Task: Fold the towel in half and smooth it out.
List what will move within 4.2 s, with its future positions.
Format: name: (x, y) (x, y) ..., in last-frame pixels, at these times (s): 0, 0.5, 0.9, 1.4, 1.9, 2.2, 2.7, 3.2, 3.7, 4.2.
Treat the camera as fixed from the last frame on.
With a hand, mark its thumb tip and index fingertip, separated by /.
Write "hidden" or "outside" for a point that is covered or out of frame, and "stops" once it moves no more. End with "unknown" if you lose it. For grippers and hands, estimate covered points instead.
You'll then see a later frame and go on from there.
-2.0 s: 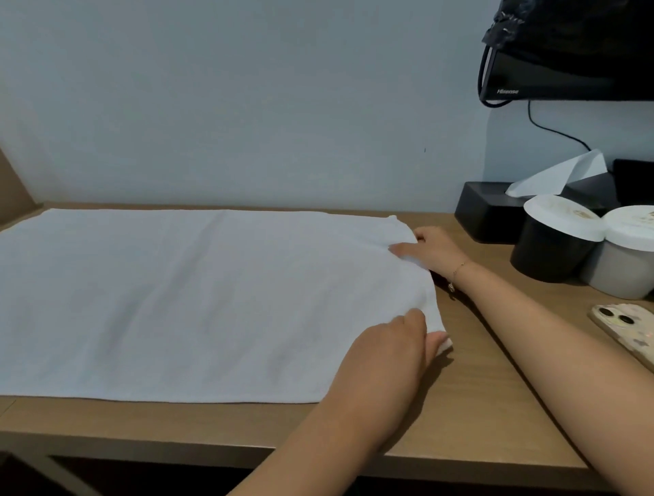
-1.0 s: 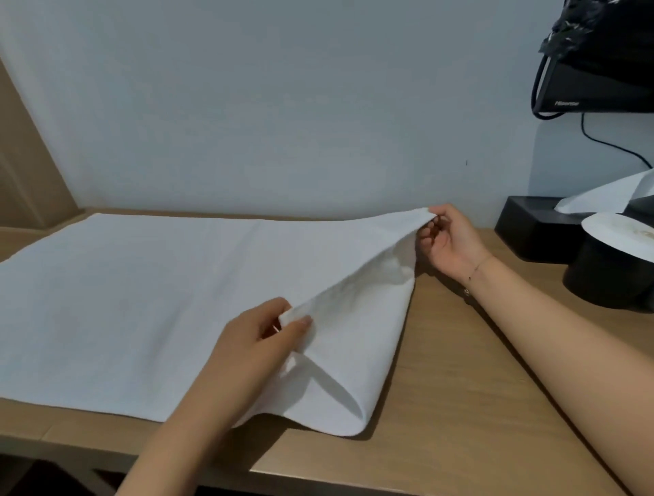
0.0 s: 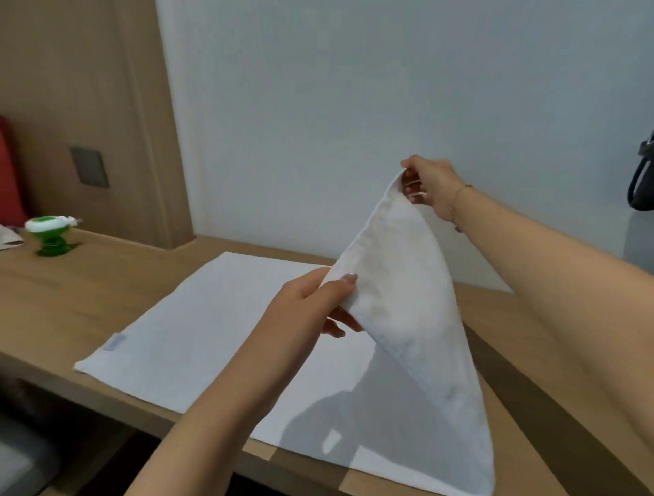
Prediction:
white towel: (342, 353) (247, 346) (244, 352) (316, 371) (325, 343) (300, 355) (287, 348) (297, 350) (309, 345) (305, 340)
left hand: (349, 272)/(370, 295) (144, 321)/(116, 356) (140, 345)/(124, 366) (240, 348)/(211, 381) (216, 291)/(219, 318) (181, 347)/(154, 376) (169, 357)/(153, 380) (178, 357)/(178, 339) (227, 304)/(210, 311) (220, 297)/(209, 313)
right hand: (400, 165)/(405, 176) (238, 228)/(238, 240) (232, 266)/(242, 270) (305, 253)/(309, 266) (303, 179)/(315, 192) (267, 267)/(276, 274) (253, 266)/(260, 272) (283, 254)/(280, 257) (277, 265)/(283, 262) (276, 248)/(283, 250)

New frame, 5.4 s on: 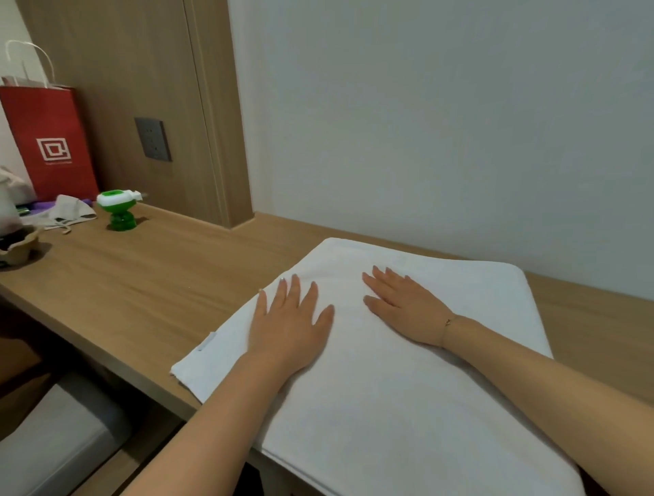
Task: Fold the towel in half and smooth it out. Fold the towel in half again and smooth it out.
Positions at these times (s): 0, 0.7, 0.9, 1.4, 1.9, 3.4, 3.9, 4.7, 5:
white towel: (388, 363) (376, 357) (379, 352) (376, 340) (392, 343) (397, 407) (465, 467) (407, 353) (399, 350)
left hand: (326, 305)/(312, 278) (433, 332)/(415, 298) (433, 335)/(415, 299) (421, 316)/(409, 285) (387, 372)/(381, 327) (186, 427)/(229, 420) (176, 493)/(220, 374) (302, 272)/(300, 293) (288, 270)/(299, 283)
right hand: (367, 297)/(364, 272) (460, 320)/(443, 299) (494, 320)/(489, 290) (500, 348)/(486, 306) (491, 342)/(476, 295) outside outside/(632, 450) (514, 311)/(505, 317) (513, 301)/(500, 313)

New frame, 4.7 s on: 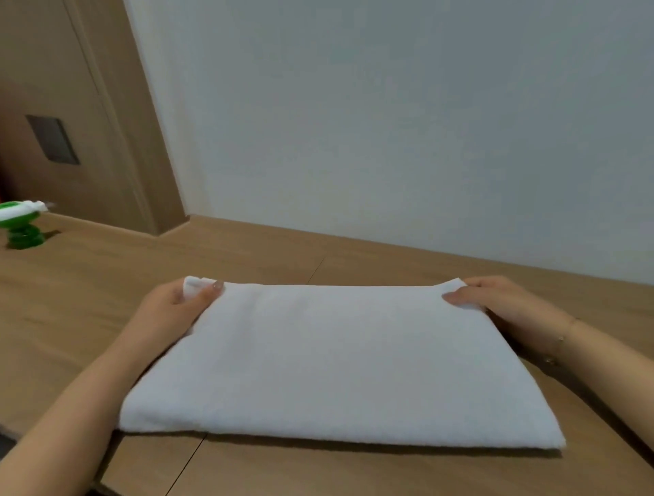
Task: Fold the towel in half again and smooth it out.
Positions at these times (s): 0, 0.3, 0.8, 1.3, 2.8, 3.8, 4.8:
white towel: (339, 358) (332, 355) (336, 340) (339, 339) (335, 337) (329, 338) (335, 328)
left hand: (220, 281)/(222, 305) (206, 280)/(221, 293) (211, 268)/(212, 281) (218, 270)/(206, 283) (222, 306)/(232, 288) (181, 342)/(155, 365) (295, 277)/(280, 257)
right hand: (445, 301)/(439, 308) (445, 291)/(435, 304) (447, 272)/(441, 290) (454, 277)/(458, 279) (404, 325)/(414, 288) (405, 324)/(416, 288) (388, 319)/(403, 280)

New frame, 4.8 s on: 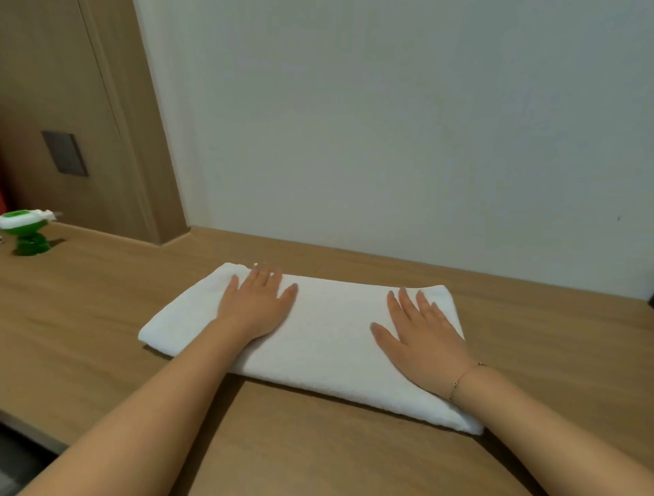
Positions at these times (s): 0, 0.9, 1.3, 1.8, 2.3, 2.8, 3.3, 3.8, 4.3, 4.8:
white towel: (327, 332) (313, 331) (318, 328) (305, 318) (305, 340) (310, 354) (296, 366) (281, 376) (287, 349) (283, 326)
left hand: (291, 284)/(276, 265) (239, 262)/(233, 267) (265, 259)/(264, 236) (298, 276)/(291, 257) (358, 361)/(348, 329) (328, 416)/(327, 387) outside/(281, 465) outside (259, 312)/(269, 301) (269, 304)/(263, 278)
right hand: (376, 323)/(390, 288) (370, 322)/(387, 287) (405, 300)/(402, 303) (400, 318)/(411, 301) (432, 339)/(429, 344) (410, 369)/(429, 380) (407, 421)/(377, 404) (421, 395)/(395, 393) (394, 361)/(385, 357) (348, 302)/(371, 291)

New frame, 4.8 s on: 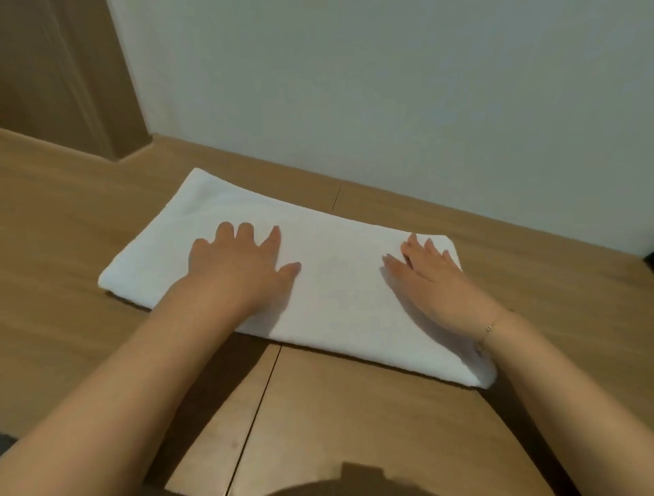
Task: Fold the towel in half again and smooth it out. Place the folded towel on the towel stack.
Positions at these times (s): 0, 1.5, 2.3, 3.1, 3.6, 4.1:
white towel: (307, 281) (289, 255) hidden hidden hidden hidden
left hand: (292, 257)/(276, 221) (172, 193)/(170, 221) unknown
right hand: (388, 260)/(402, 242) (397, 216)/(405, 237) unknown

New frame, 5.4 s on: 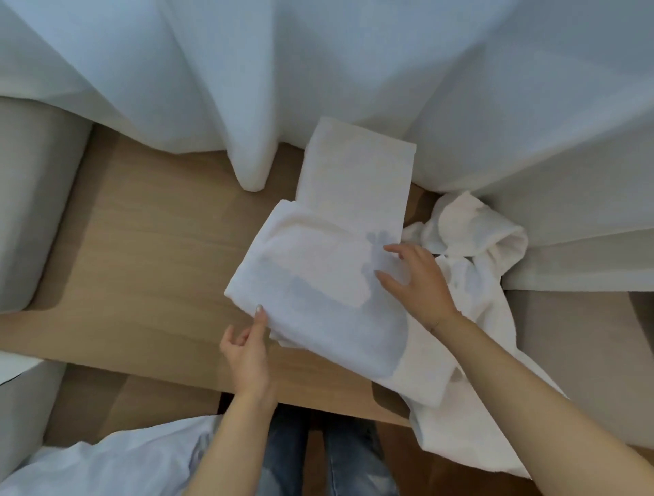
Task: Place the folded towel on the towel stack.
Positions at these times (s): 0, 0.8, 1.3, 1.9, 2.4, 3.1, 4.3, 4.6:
white towel: (342, 302) (359, 281) (364, 247) (352, 237) (352, 234) (352, 241) (347, 233) (345, 233)
left hand: (263, 308)/(242, 319) (287, 249)/(275, 242) (338, 201)/(321, 199) (322, 221)/(309, 207) (320, 233)/(304, 219) (289, 324)/(278, 318) (350, 235)/(350, 207) (347, 242)/(341, 212)
right hand: (376, 272)/(383, 252) (409, 255)/(392, 253) (397, 235)/(394, 232) (387, 197)/(392, 186) (394, 149)/(392, 149) (371, 305)/(373, 291) (386, 233)/(400, 225) (387, 243)/(413, 223)

